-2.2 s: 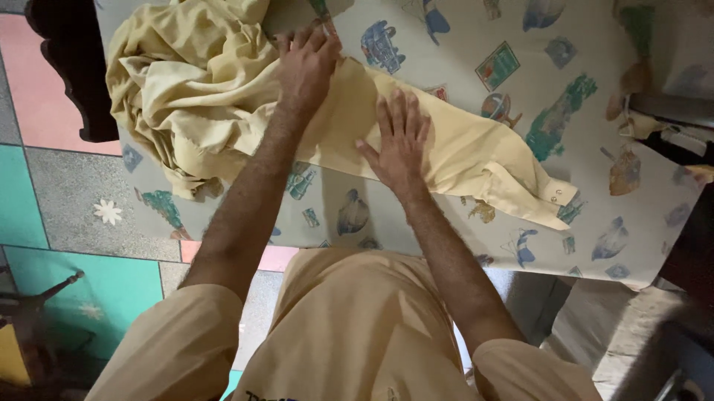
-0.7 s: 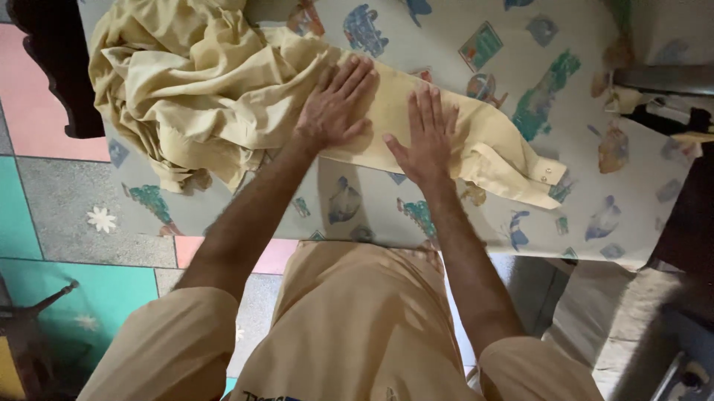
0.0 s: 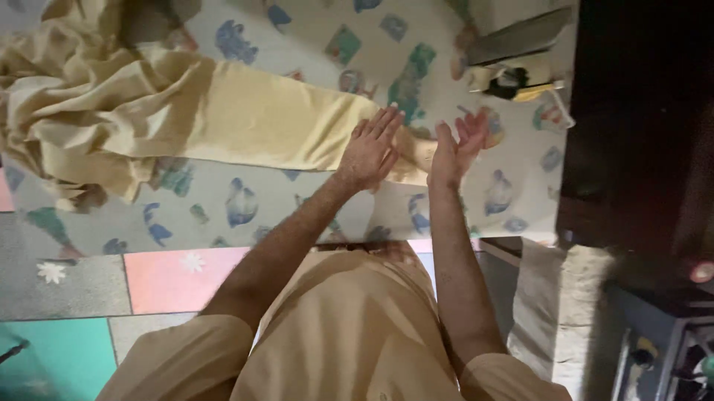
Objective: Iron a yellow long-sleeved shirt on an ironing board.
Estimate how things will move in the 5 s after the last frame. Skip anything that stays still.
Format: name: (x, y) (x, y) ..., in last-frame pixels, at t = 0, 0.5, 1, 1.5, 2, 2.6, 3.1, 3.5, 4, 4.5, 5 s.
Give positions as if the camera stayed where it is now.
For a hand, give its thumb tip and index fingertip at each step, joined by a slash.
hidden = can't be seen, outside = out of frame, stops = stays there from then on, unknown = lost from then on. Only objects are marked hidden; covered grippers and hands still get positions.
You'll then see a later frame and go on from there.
yellow long-sleeved shirt: (173, 106) (178, 105) (177, 108) (177, 108) (177, 108) (157, 114) (152, 119) (135, 117) (146, 112) stops
corded iron with yellow handle: (519, 61) (507, 46) (333, 93) (253, 112) (262, 89) (255, 94) (254, 98) (215, 90) (211, 95) (195, 108) (193, 114)
left hand: (399, 149)/(400, 112) (371, 151)/(368, 126) (262, 156)/(253, 137) (235, 148)/(197, 125) (223, 153)/(194, 137) (191, 106)/(171, 83) (162, 60)/(156, 53) (148, 54)/(142, 41) (152, 144)/(146, 156) (142, 147)/(150, 151) (133, 148)/(139, 148)
right hand: (441, 126)/(482, 112) (488, 71)/(500, 62) (312, 77)/(340, 94) (213, 100)/(247, 108) (218, 60)/(256, 75) (212, 71)/(253, 84) (223, 130)/(250, 99) (192, 131)/(212, 94) (189, 139)/(209, 101) (172, 151)/(192, 112) (171, 161)/(194, 119)

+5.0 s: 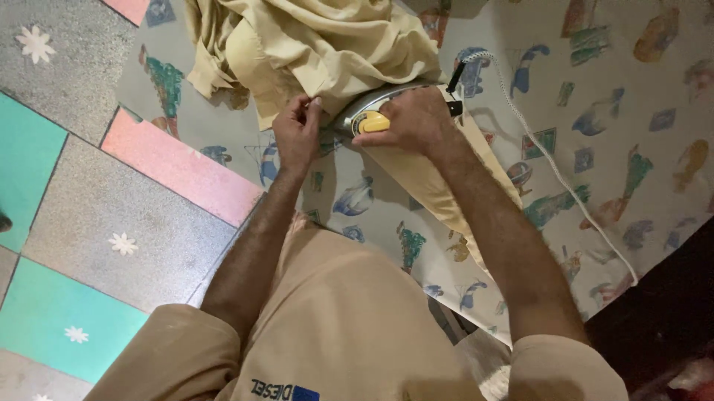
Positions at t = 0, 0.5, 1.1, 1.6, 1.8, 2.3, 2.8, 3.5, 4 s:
yellow long-sleeved shirt: (340, 56) (338, 51) (343, 54) (351, 68) (351, 68) (351, 68) (353, 74) (350, 64) (333, 50)
corded iron with yellow handle: (393, 114) (416, 97) (406, 126) (454, 148) (465, 130) (445, 150) (426, 179) (399, 171) (432, 162)
left hand: (317, 100)/(318, 98) (324, 102)/(320, 112) (327, 111)/(318, 114) (383, 156)/(386, 119) (375, 155)/(379, 117) (362, 159)/(358, 116) (336, 129)/(305, 96) (321, 96)/(311, 86) (414, 75)/(429, 39)
right hand: (356, 152)/(394, 123) (380, 134)/(421, 108) (366, 153)/(401, 137) (446, 123)/(455, 154) (459, 101)/(467, 128) (426, 137)/(450, 161) (395, 180)/(424, 180) (360, 172)/(393, 172) (431, 138)/(435, 170)

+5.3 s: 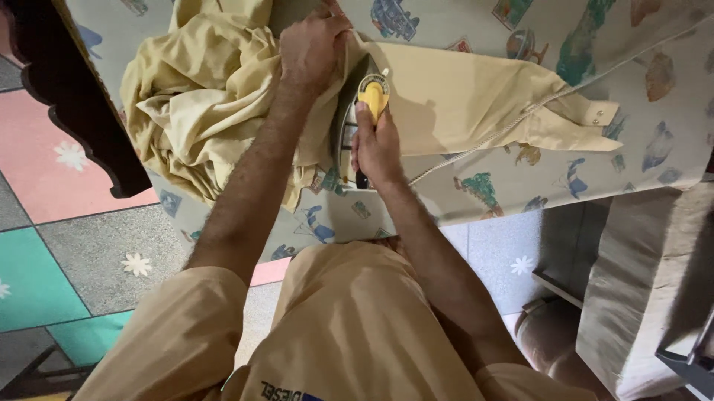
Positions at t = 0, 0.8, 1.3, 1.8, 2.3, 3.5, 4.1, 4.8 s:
yellow long-sleeved shirt: (268, 100) (259, 109) (260, 109) (275, 101) (297, 94) (302, 97) (313, 105) (320, 113)
corded iron with yellow handle: (364, 123) (365, 115) (360, 130) (403, 66) (408, 138) (497, 70) (547, 12) outside
left hand: (344, 33)/(349, 27) (312, 101)/(311, 86) (318, 102)/(315, 85) (330, 108)/(337, 82) (342, 156)/(341, 146) (555, 132)/(549, 111) (631, 131)/(621, 129) (562, 152)/(556, 149)
right hand: (360, 103)/(358, 108) (363, 94)/(364, 108) (359, 115)/(359, 124) (402, 26)/(409, 53) (397, 126)/(408, 133) (482, 97)/(514, 73) (553, 15)/(563, 9) (595, 3)/outside

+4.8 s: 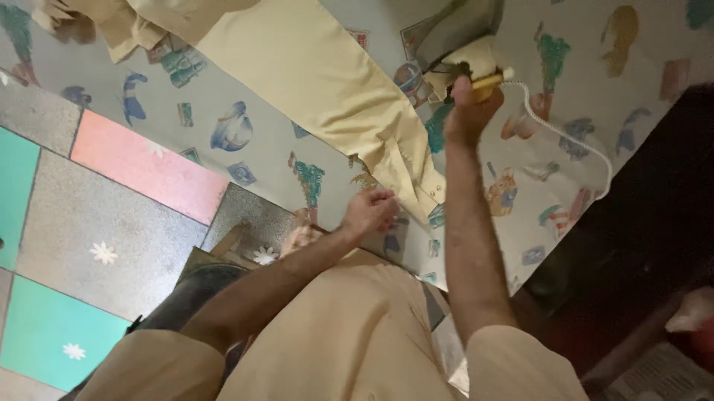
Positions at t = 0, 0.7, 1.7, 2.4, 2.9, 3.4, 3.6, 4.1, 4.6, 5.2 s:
yellow long-sleeved shirt: (229, 17) (267, 47) (321, 84) (298, 70) stops
corded iron with yellow handle: (460, 56) (463, 76) (462, 71) (467, 50) (360, 110) (360, 63) (358, 61) (337, 105) (320, 114) (366, 72)
left hand: (393, 199)/(395, 198) (416, 208)/(422, 217) (443, 206)/(438, 212) (382, 160)/(369, 136) (351, 160)/(315, 130) (345, 163)/(311, 134) (335, 165)/(313, 134) (276, 133)/(266, 111) (282, 140)/(268, 115) (320, 148)/(309, 126)
right hand: (466, 76)/(475, 77) (450, 137)/(488, 111) (472, 175)/(473, 166) (450, 79)/(459, 85) (340, 94)/(364, 119) (330, 38)/(353, 59) (329, 25)/(344, 47) (308, 84)/(334, 103) (285, 109)/(318, 115) (336, 46)/(356, 51)

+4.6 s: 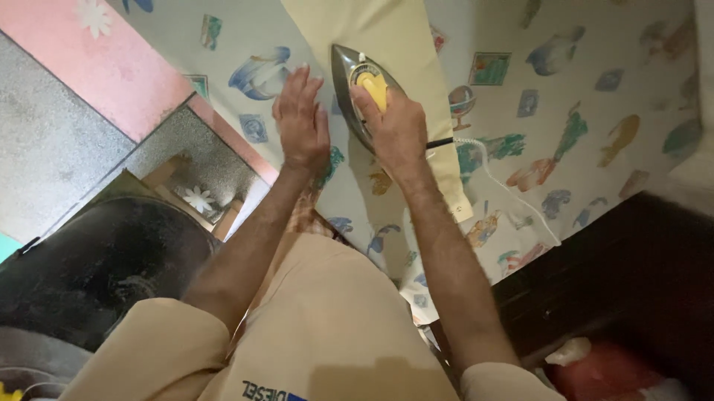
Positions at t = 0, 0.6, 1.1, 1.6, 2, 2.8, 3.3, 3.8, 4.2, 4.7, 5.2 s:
yellow long-sleeved shirt: (357, 20) (357, 20) (378, 97) (380, 112) (389, 120) (404, 135) (402, 134) (402, 129) (398, 126) (383, 123) outside
corded iron with yellow handle: (374, 102) (433, 80) (441, 112) (445, 128) (452, 144) (459, 169) (458, 165) (459, 159) (465, 146) (425, 160) (416, 175)
left hand: (320, 110)/(318, 78) (354, 134)/(353, 108) (467, 239)/(481, 219) (463, 231)/(470, 220) (463, 233)/(467, 223) (466, 251)/(469, 245) (424, 216)/(421, 214) (429, 217)/(427, 220) (437, 218)/(435, 222) (438, 222)/(435, 226) (429, 236)/(425, 234)
right hand: (356, 90)/(377, 106) (438, 51)/(441, 59) (448, 93)/(452, 94) (452, 113)/(453, 121) (460, 137)/(461, 148) (467, 161)/(469, 175) (467, 161)/(465, 173) (469, 154)/(473, 160) (473, 145)/(470, 146) (429, 157)/(437, 157) (417, 179)/(424, 168)

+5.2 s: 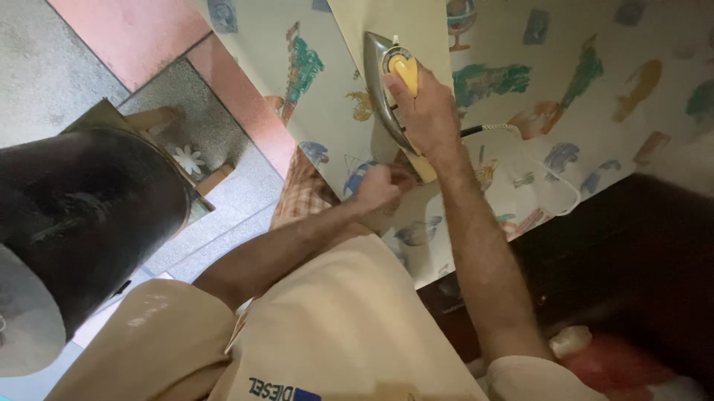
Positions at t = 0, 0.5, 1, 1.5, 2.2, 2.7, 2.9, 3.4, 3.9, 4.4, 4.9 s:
yellow long-sleeved shirt: (385, 17) (385, 17) (385, 17) (385, 17) outside outside outside outside outside outside outside
corded iron with yellow handle: (397, 95) (392, 87) (384, 69) (394, 109) (380, 133) (393, 116) (400, 114) (419, 108) (405, 105) (402, 97) (411, 107)
left hand: (410, 182)/(408, 183) (328, 106)/(328, 95) (344, 0)/outside (345, 18)/outside (440, 133)/(450, 128) (440, 133)/(452, 135) (443, 134)/(454, 134) (502, 94)/(508, 96) (438, 11)/(454, 15) (435, 4)/(439, 6) (431, 1)/outside
right hand: (391, 76)/(404, 76) (380, 65)/(392, 77) (370, 34)/(382, 70) (411, 83)/(410, 105) (393, 122)/(375, 138) (409, 101)/(380, 111) (416, 101)/(389, 102) (445, 96)/(422, 101) (430, 94)/(400, 103) (425, 81)/(398, 101) (438, 95)/(424, 108)

